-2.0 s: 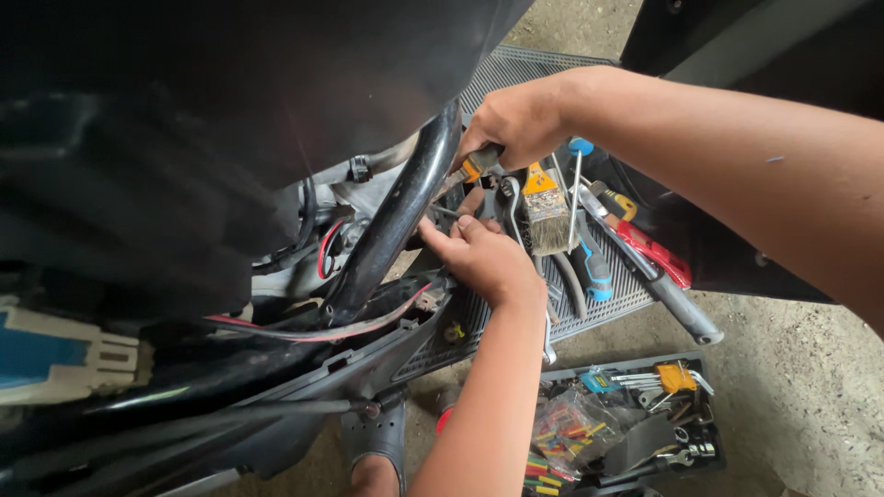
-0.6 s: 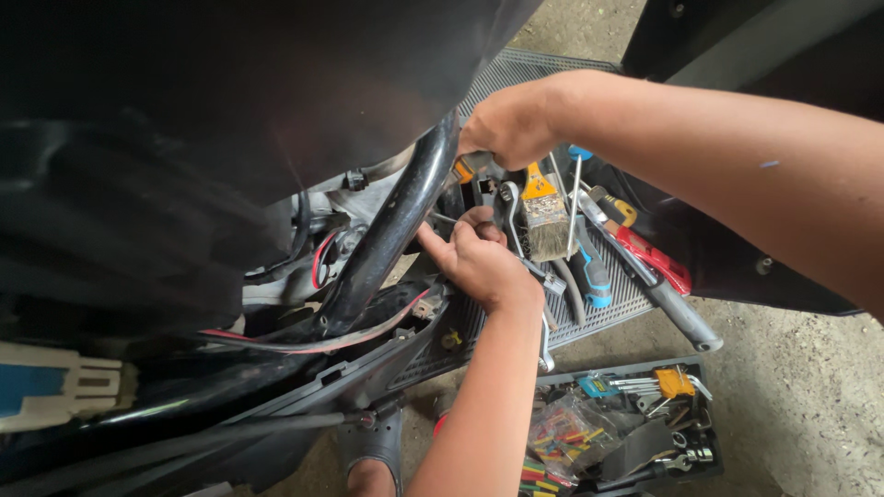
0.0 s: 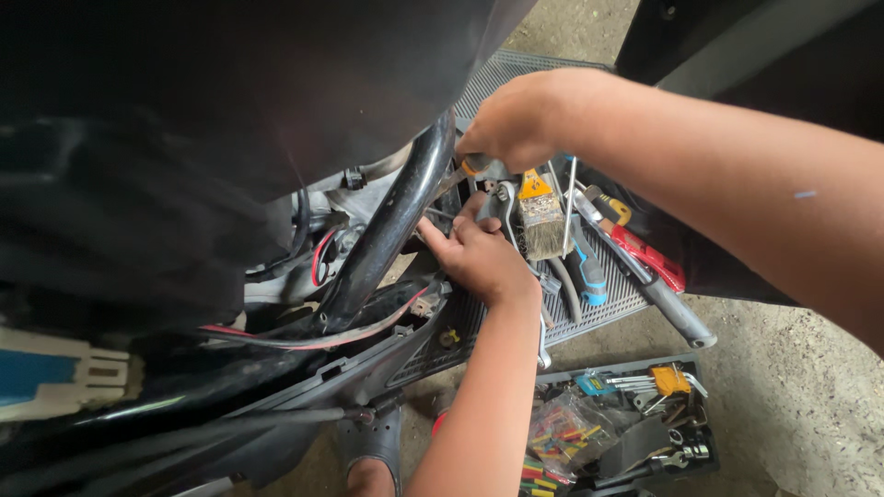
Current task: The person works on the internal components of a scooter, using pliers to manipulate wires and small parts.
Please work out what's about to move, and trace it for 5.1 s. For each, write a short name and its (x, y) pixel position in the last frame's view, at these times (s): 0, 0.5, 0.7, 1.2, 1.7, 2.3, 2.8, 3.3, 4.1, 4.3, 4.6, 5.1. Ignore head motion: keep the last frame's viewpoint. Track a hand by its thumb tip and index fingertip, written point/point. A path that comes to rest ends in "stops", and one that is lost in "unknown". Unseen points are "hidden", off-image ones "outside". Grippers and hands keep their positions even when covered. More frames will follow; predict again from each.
orange and grey pliers: (477, 163) (534, 78) (528, 80) (499, 99) (495, 97) (492, 98) (508, 105) (529, 110) (535, 135) stops
thin black cable with blue wire tip: (449, 217) (449, 214) (446, 216) (438, 216) (438, 215) (436, 213) (439, 214) (440, 213) (433, 212) (422, 213) (426, 213) (419, 210)
left hand: (460, 219)/(417, 204) (461, 215)/(415, 208) (456, 216)/(413, 211) (454, 217)/(412, 206) (455, 219)/(409, 208) (470, 206)/(409, 201) (455, 206)/(399, 198) (444, 222)/(417, 203) (449, 214)/(422, 211) (454, 220)/(445, 202) (446, 223)/(445, 212) (368, 212)/(375, 200)
right hand: (518, 156)/(463, 155) (470, 147)/(468, 143) (464, 160)/(472, 154) (468, 173)/(458, 128) (473, 176)/(469, 153) (470, 177)/(464, 159) (466, 181)/(453, 131) (536, 141)/(516, 93) (441, 213)/(448, 212) (433, 219)/(440, 212) (434, 216)/(442, 210) (426, 208)/(429, 224)

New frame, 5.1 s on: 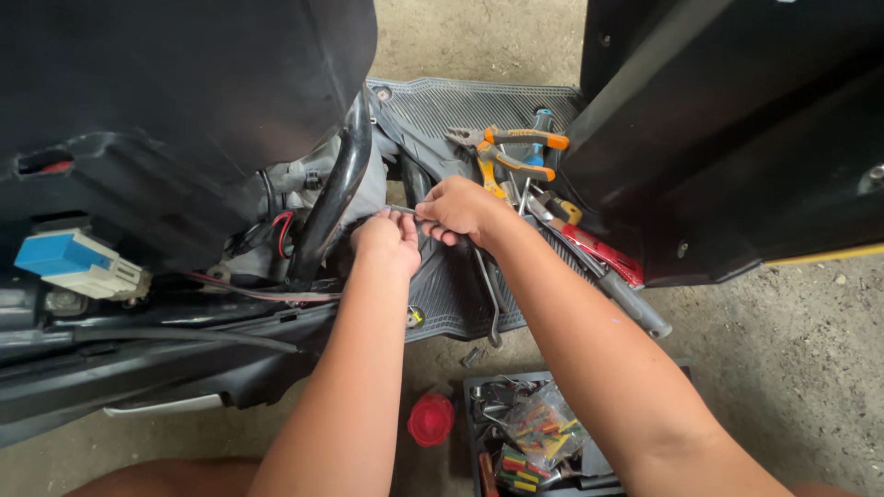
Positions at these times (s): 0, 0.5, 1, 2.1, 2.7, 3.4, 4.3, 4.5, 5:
left hand: (378, 216)/(385, 207) (390, 215)/(395, 208) (391, 211)/(399, 209) (394, 213)/(396, 206) (391, 215)/(395, 208) (394, 215)/(394, 204) (404, 206)/(413, 204) (409, 202)/(422, 205) (418, 201)/(434, 211)
right hand: (415, 208)/(419, 221) (416, 216)/(418, 226) (415, 214)/(419, 227) (420, 219)/(427, 220) (416, 199)/(418, 196) (426, 201)/(430, 197) (434, 215)/(445, 224) (436, 212)/(444, 219) (432, 211)/(438, 216)

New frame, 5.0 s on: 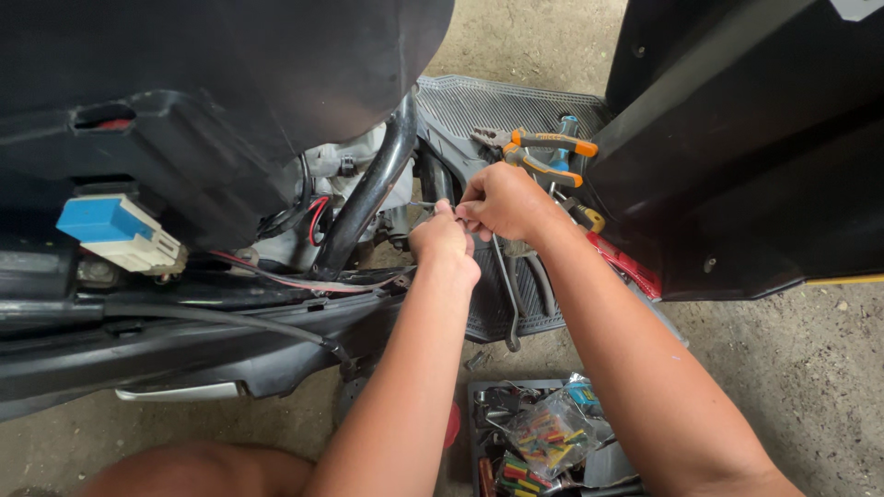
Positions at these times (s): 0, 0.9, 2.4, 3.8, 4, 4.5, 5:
thin black cable with blue wire tip: (450, 208) (445, 208) (437, 209) (430, 205) (426, 204) (426, 206) (432, 211)
left hand: (443, 198)/(459, 210) (433, 201)/(450, 205) (439, 207)/(447, 207) (438, 204)/(434, 206) (433, 203)/(433, 205) (431, 213)/(414, 211) (424, 208)/(436, 208)
right hand: (461, 210)/(465, 215) (458, 207)/(454, 207) (454, 216)/(450, 216) (439, 209)/(434, 208) (437, 209)/(433, 207) (444, 207)/(440, 206) (442, 216)/(440, 209)

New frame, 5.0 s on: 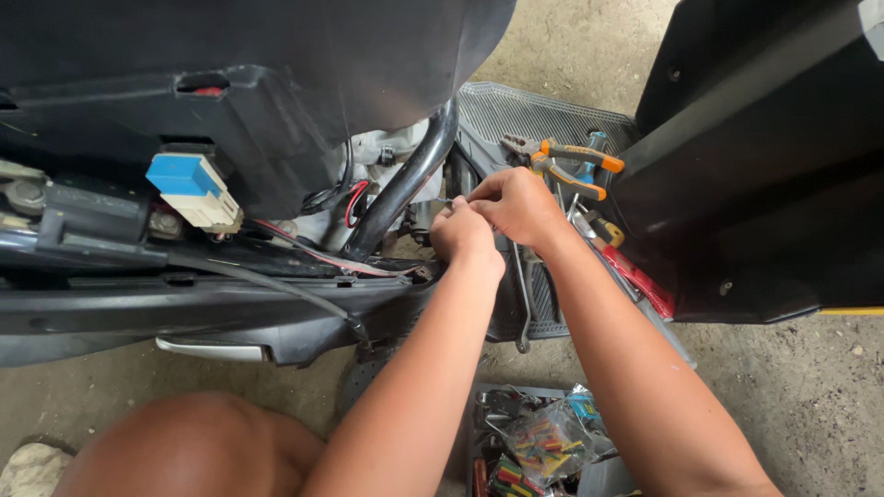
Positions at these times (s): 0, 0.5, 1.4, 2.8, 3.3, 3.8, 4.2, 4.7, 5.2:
thin black cable with blue wire tip: (466, 202) (484, 213) (503, 223) (465, 230) (464, 228) (461, 219) (461, 205) stops
left hand: (458, 198)/(468, 200) (459, 200)/(475, 198) (487, 212)/(503, 214) (481, 236)/(494, 242) (478, 231)/(495, 238) (478, 223)/(492, 221) (481, 211)/(497, 212) (472, 206)/(485, 202) (474, 208)/(487, 203)
right hand: (475, 207)/(474, 201) (498, 218)/(496, 227) (527, 244)/(524, 250) (461, 223)/(461, 225) (466, 229)/(468, 233) (459, 219)/(461, 222) (461, 207)/(459, 207) (460, 197)/(453, 189) (452, 196)/(450, 194)

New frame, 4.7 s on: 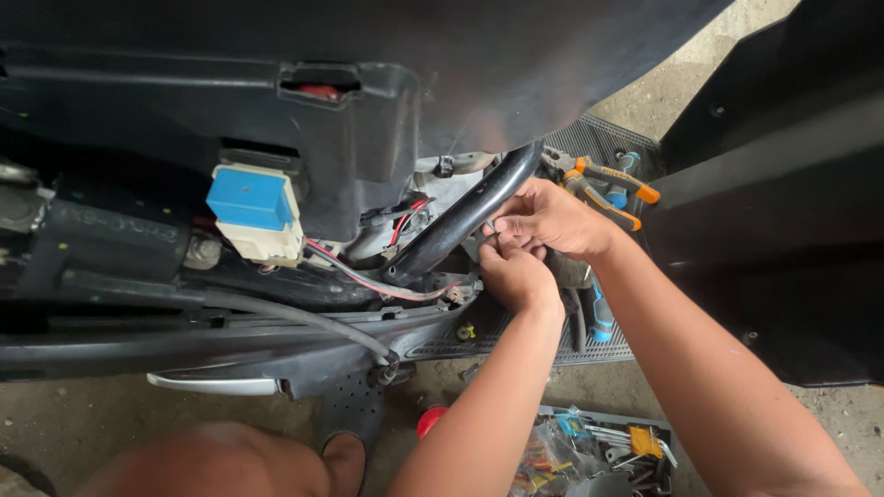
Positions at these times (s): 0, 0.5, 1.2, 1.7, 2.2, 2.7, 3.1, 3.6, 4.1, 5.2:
thin black cable with blue wire tip: (495, 237) (495, 232) (498, 228) (505, 220) (507, 224) (504, 218) (503, 217) (505, 213) (508, 212) (489, 234)
left hand: (502, 232)/(514, 228) (501, 233)/(515, 228) (504, 231)/(521, 227) (509, 219)/(522, 215) (481, 223)/(498, 209) (485, 214)/(502, 209) (482, 205)/(495, 201) (491, 213)/(508, 205) (491, 206)/(503, 202) (495, 210)/(500, 198)
right hand: (497, 225)/(488, 213) (490, 224)/(487, 220) (501, 222)/(495, 225) (517, 223)/(525, 224) (517, 229)/(516, 238) (512, 222)/(509, 224) (512, 223)/(510, 225) (511, 219)/(506, 220) (511, 215)/(504, 215) (482, 206)/(477, 174)

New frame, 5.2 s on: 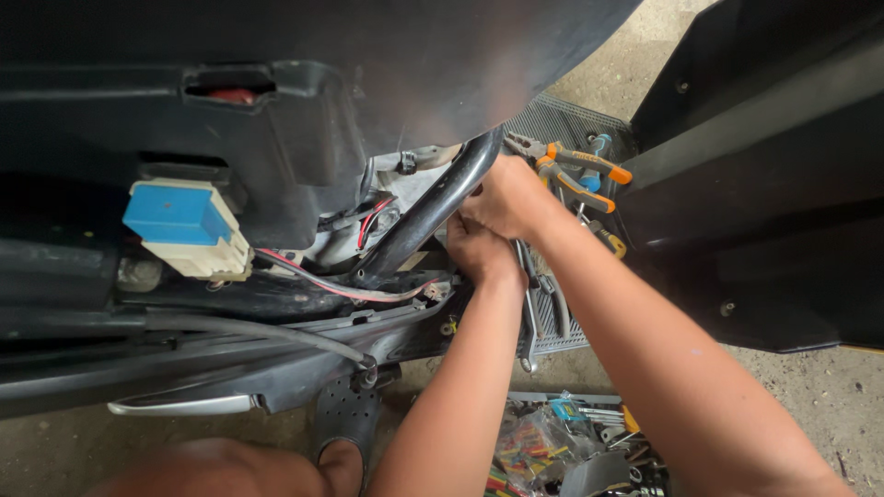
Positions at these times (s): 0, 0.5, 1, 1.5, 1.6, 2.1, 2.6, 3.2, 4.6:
thin black cable with blue wire tip: (466, 224) (500, 224) (504, 227) (504, 231) (506, 231) (486, 212) (492, 213) (496, 228) (498, 226)
left hand: (470, 199)/(474, 185) (467, 204)/(484, 195) (474, 207)/(488, 197) (471, 207)/(488, 206) (473, 207)/(491, 205) (491, 212)/(504, 212) (496, 215)/(513, 219) (464, 220)/(476, 207) (480, 216)/(495, 208)
right hand: (454, 196)/(446, 163) (453, 203)/(448, 193) (458, 197)/(454, 202) (461, 208)/(455, 200) (458, 207)/(446, 192) (443, 202)/(442, 198) (456, 213)/(454, 213) (449, 208)/(458, 208) (452, 212)/(451, 200)

